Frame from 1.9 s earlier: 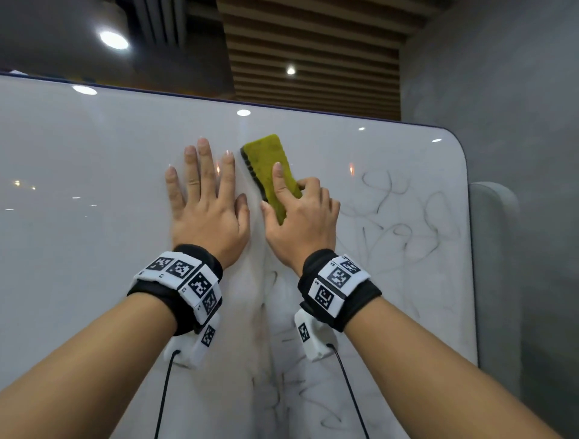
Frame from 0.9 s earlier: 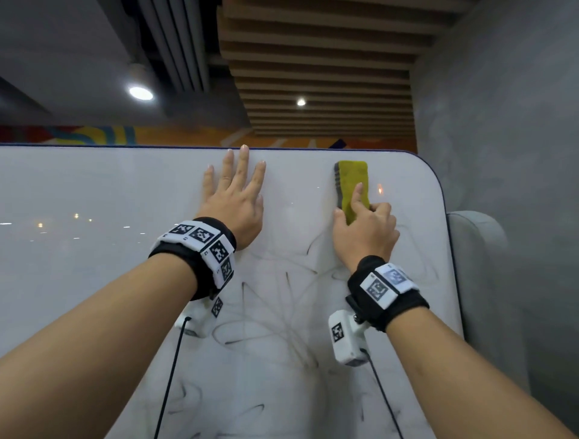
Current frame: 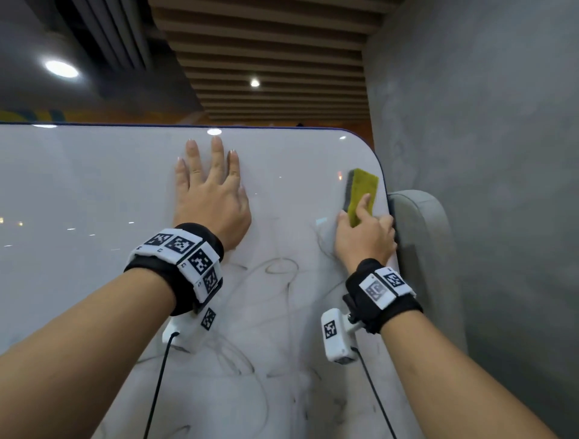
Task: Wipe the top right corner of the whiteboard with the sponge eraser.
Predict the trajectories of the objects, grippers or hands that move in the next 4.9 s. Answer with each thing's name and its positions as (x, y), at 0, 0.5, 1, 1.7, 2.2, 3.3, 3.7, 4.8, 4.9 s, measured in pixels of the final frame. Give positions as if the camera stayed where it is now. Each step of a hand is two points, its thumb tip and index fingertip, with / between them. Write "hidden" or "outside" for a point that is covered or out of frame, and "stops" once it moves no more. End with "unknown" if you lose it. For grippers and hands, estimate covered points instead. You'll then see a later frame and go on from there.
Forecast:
yellow and gray sponge eraser: (361, 198) (354, 193) (350, 252) (336, 219) (177, 195) (129, 246) (230, 210) (302, 213) (339, 216)
left hand: (239, 183)/(230, 147) (235, 184)/(229, 149) (274, 190)/(238, 153) (252, 180)/(238, 151) (140, 189)/(124, 141) (55, 257)/(66, 192) (67, 251)/(61, 189) (209, 225)/(158, 176) (209, 224)/(158, 176)
right hand: (345, 210)/(366, 192) (346, 209)/(364, 186) (336, 268)/(357, 241) (319, 232)/(341, 210) (169, 226)/(184, 184) (112, 277)/(136, 232) (223, 234)/(241, 197) (298, 234)/(312, 202) (325, 233)/(344, 207)

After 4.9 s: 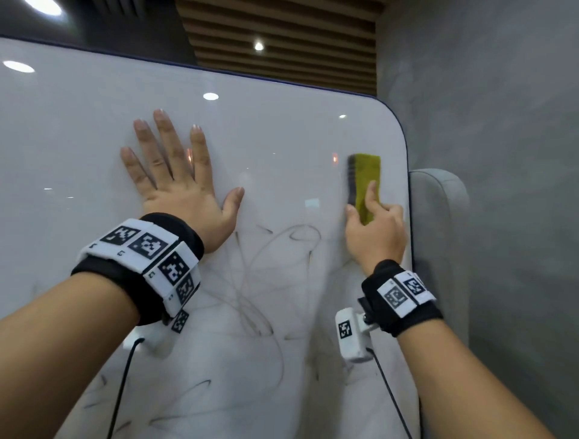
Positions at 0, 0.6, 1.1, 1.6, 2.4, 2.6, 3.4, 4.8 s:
yellow and gray sponge eraser: (365, 188) (200, 166) (66, 217) (102, 248) (76, 308) outside (61, 387) (107, 355)
left hand: (240, 182)/(188, 124) (50, 184)/(44, 116) outside outside outside outside outside outside
right hand: (349, 205)/(369, 180) (186, 196)/(204, 151) (86, 273)/(72, 215) (95, 290)/(106, 236) (55, 350)/(78, 297) outside (52, 438)/(62, 381) (87, 395)/(114, 351)

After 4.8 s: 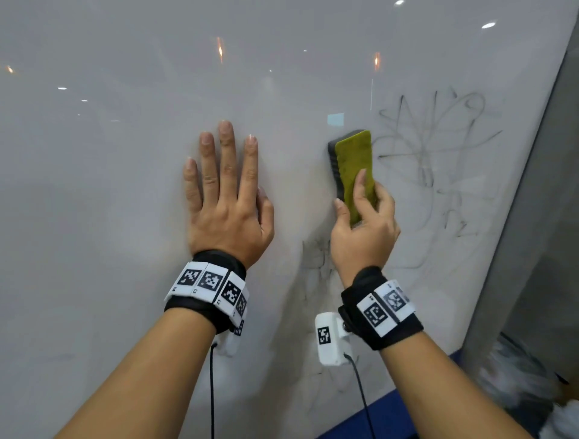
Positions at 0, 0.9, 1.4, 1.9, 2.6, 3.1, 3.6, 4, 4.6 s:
yellow and gray sponge eraser: (353, 177) (301, 252) (317, 263) (308, 271) (301, 294) (311, 303) (317, 321) (345, 321) (351, 336)
left hand: (254, 189)/(244, 137) (260, 234)/(248, 189) (262, 246)/(248, 204) (265, 250)/(252, 207) (263, 256)/(253, 216) (277, 274)/(272, 231) (283, 283)/(291, 247) (284, 292)/(298, 258) (287, 294)/(297, 258)
right hand: (337, 203)/(359, 173) (288, 280)/(301, 253) (300, 288)/(317, 263) (298, 302)/(310, 273) (295, 327)/(304, 299) (298, 331)/(312, 306) (303, 346)/(319, 324) (323, 335)/(355, 326) (328, 350)/(358, 344)

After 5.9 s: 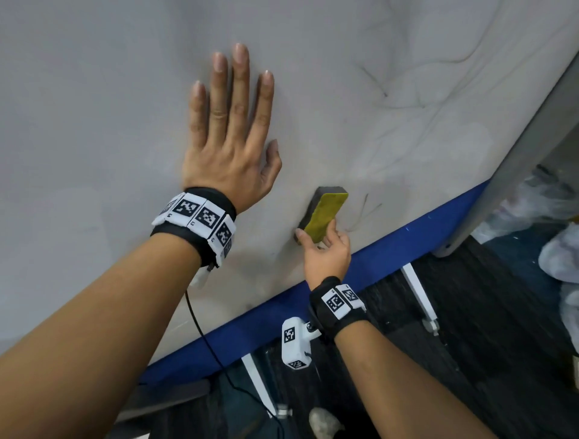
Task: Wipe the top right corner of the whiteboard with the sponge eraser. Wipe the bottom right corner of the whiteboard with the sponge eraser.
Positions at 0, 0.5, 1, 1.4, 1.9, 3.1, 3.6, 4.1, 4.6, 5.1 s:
yellow and gray sponge eraser: (323, 214) (283, 205) (281, 218) (309, 250) (315, 244) (334, 220) (359, 204) (361, 233) (368, 224) (295, 240)
left hand: (267, 136)/(255, 73) (293, 232)/(260, 234) (283, 209)/(289, 223) (298, 241)/(319, 257) (307, 237)/(318, 250) (329, 210)/(334, 227) (358, 191)/(358, 205) (356, 223)/(359, 242) (364, 214)/(368, 233) (287, 231)/(299, 238)
right hand: (298, 229)/(332, 217) (298, 219)/(299, 185) (353, 160)/(333, 127) (327, 155)/(320, 103) (322, 157)/(333, 107) (334, 151)/(333, 110) (349, 150)/(333, 117) (352, 147)/(334, 117) (354, 147)/(335, 118) (349, 147)/(330, 117)

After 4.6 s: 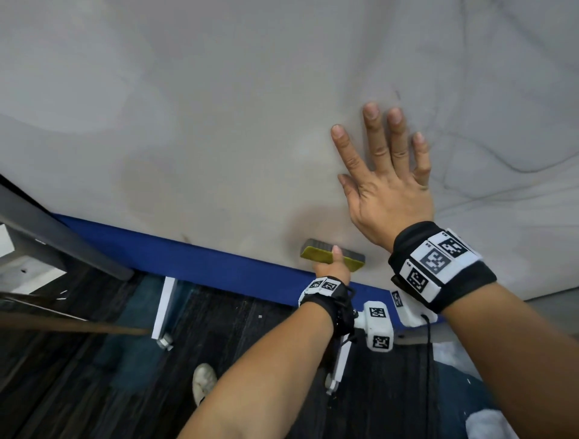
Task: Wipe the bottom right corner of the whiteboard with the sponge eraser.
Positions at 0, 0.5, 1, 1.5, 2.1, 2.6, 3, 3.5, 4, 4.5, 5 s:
yellow and gray sponge eraser: (332, 255) (253, 214) (209, 219) (130, 86) (17, 94) (92, 195) (186, 221) (158, 197) (127, 13) outside outside
left hand: (334, 243)/(327, 262) (250, 200)/(259, 216) (203, 204)/(223, 221) (118, 112)/(130, 109) outside outside (22, 129)/outside (28, 134)/outside outside unknown
right hand: (349, 168)/(343, 122) (346, 166)/(340, 119) (260, 158)/(252, 93) (153, 117)/(86, 70) (7, 110)/outside (74, 216)/(78, 204) (173, 243)/(178, 236) (146, 224)/(148, 214) (144, 33)/(99, 20) unknown

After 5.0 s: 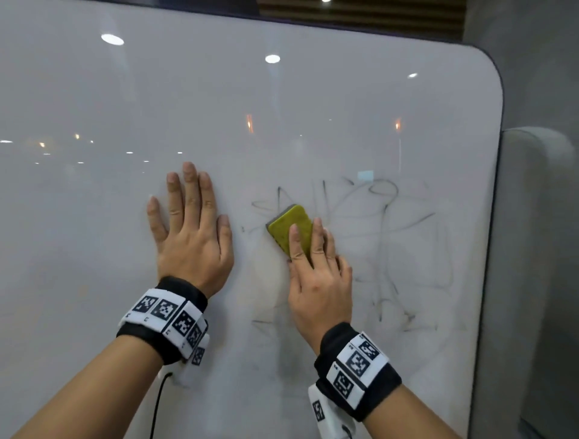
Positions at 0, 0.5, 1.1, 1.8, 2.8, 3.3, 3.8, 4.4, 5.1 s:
yellow and gray sponge eraser: (300, 237) (280, 169) (247, 214) (283, 197) (267, 320) (267, 325) (239, 365) (265, 384) (310, 378)
left hand: (219, 217)/(197, 174) (192, 190)/(166, 139) (200, 195)/(173, 145) (204, 199)/(180, 153) (212, 331)/(203, 296) (212, 336)/(200, 301) (212, 398)/(204, 363) (211, 407)/(204, 372) (214, 407)/(205, 370)
right hand: (296, 266)/(296, 228) (270, 196)/(279, 156) (245, 249)/(242, 207) (283, 229)/(283, 188) (285, 356)/(264, 316) (280, 361)/(267, 325) (257, 403)/(243, 365) (261, 413)/(270, 380) (290, 398)/(315, 371)

